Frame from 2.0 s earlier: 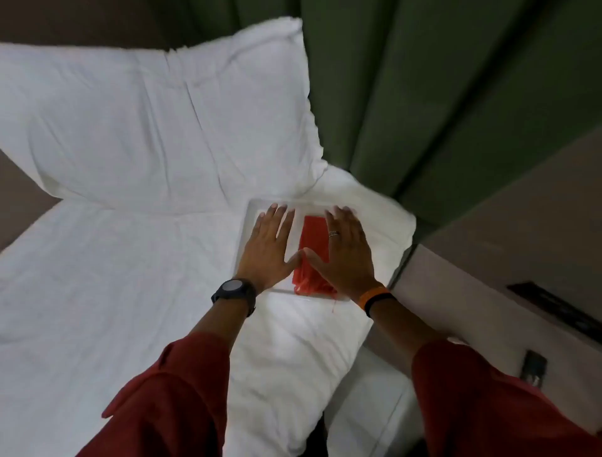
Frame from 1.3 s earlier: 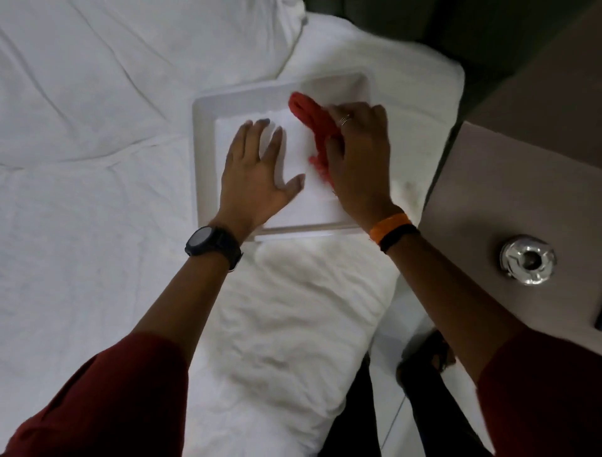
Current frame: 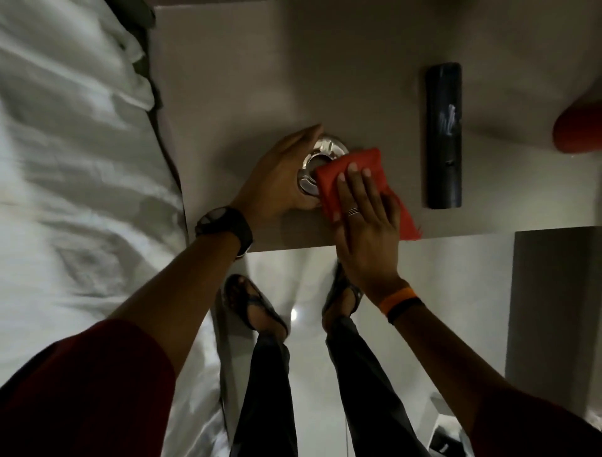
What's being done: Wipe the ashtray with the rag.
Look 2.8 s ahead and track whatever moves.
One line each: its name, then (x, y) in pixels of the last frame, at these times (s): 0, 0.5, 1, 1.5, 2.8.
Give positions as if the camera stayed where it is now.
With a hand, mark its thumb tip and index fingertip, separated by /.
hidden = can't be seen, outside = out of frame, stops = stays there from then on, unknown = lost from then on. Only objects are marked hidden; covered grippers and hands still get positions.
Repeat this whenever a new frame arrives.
red rag: (362, 188) (363, 196) (364, 160) (363, 190) (355, 196)
left hand: (324, 201)/(315, 129) (334, 209)/(306, 139) (335, 211)/(312, 135) (333, 214)/(316, 159) (326, 210)/(311, 151)
right hand: (336, 215)/(345, 179) (340, 203)/(346, 171) (337, 160)/(337, 128) (345, 194)/(350, 165) (335, 204)/(342, 174)

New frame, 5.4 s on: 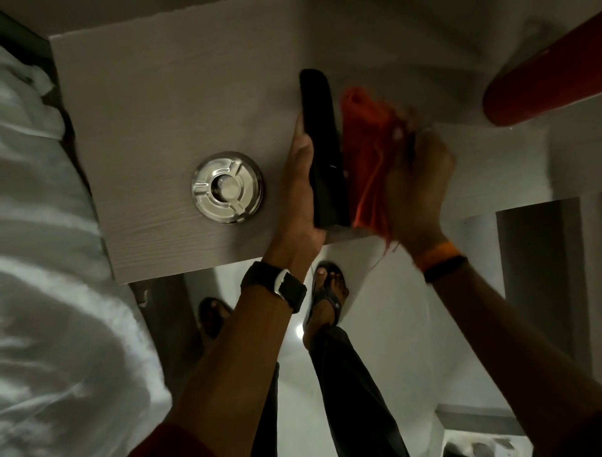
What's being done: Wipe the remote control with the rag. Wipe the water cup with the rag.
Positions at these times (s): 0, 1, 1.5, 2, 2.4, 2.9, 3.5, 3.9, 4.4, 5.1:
red rag: (369, 162) (404, 263) (480, 230) outside outside (558, 77) (597, 36) outside outside (476, 202)
black remote control: (325, 149) (335, 148) (348, 148) (345, 158) stops
red water bottle with black lid: (550, 75) (550, 75) (550, 75) (513, 65) (423, 49) (393, 106) (440, 58) (500, 5) (505, 16) (543, 58)
left hand: (307, 145)/(308, 125) (365, 154)/(327, 134) (376, 89)/(335, 77) outside outside (483, 75)/(534, 77) outside outside outside outside
right hand: (411, 136)/(395, 122) (399, 295)/(401, 262) (504, 220)/(525, 192) outside outside outside/(584, 33) outside outside outside (465, 231)/(442, 214)

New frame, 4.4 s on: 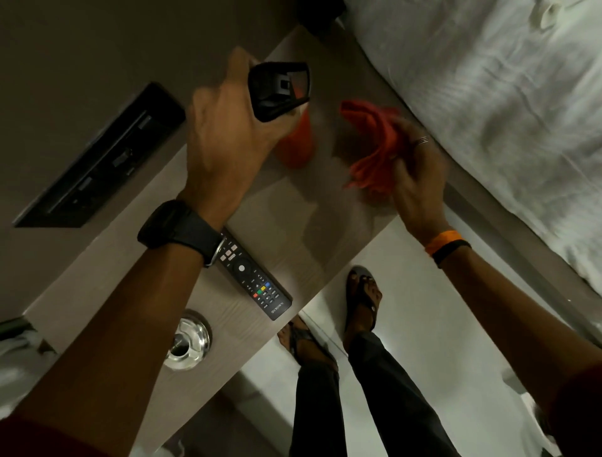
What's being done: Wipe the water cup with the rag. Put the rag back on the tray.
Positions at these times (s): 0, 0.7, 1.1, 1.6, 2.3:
red rag: (374, 146) (354, 241) (354, 255) outside outside
red water bottle with black lid: (288, 113) (326, 128) (319, 123) (319, 123) hidden
left hand: (305, 100)/(255, 73) (354, 117)/(314, 78) (304, 196)/(261, 161) outside outside
right hand: (387, 157)/(389, 125) (360, 267)/(336, 265) (359, 253)/(346, 236) outside/(75, 448) outside

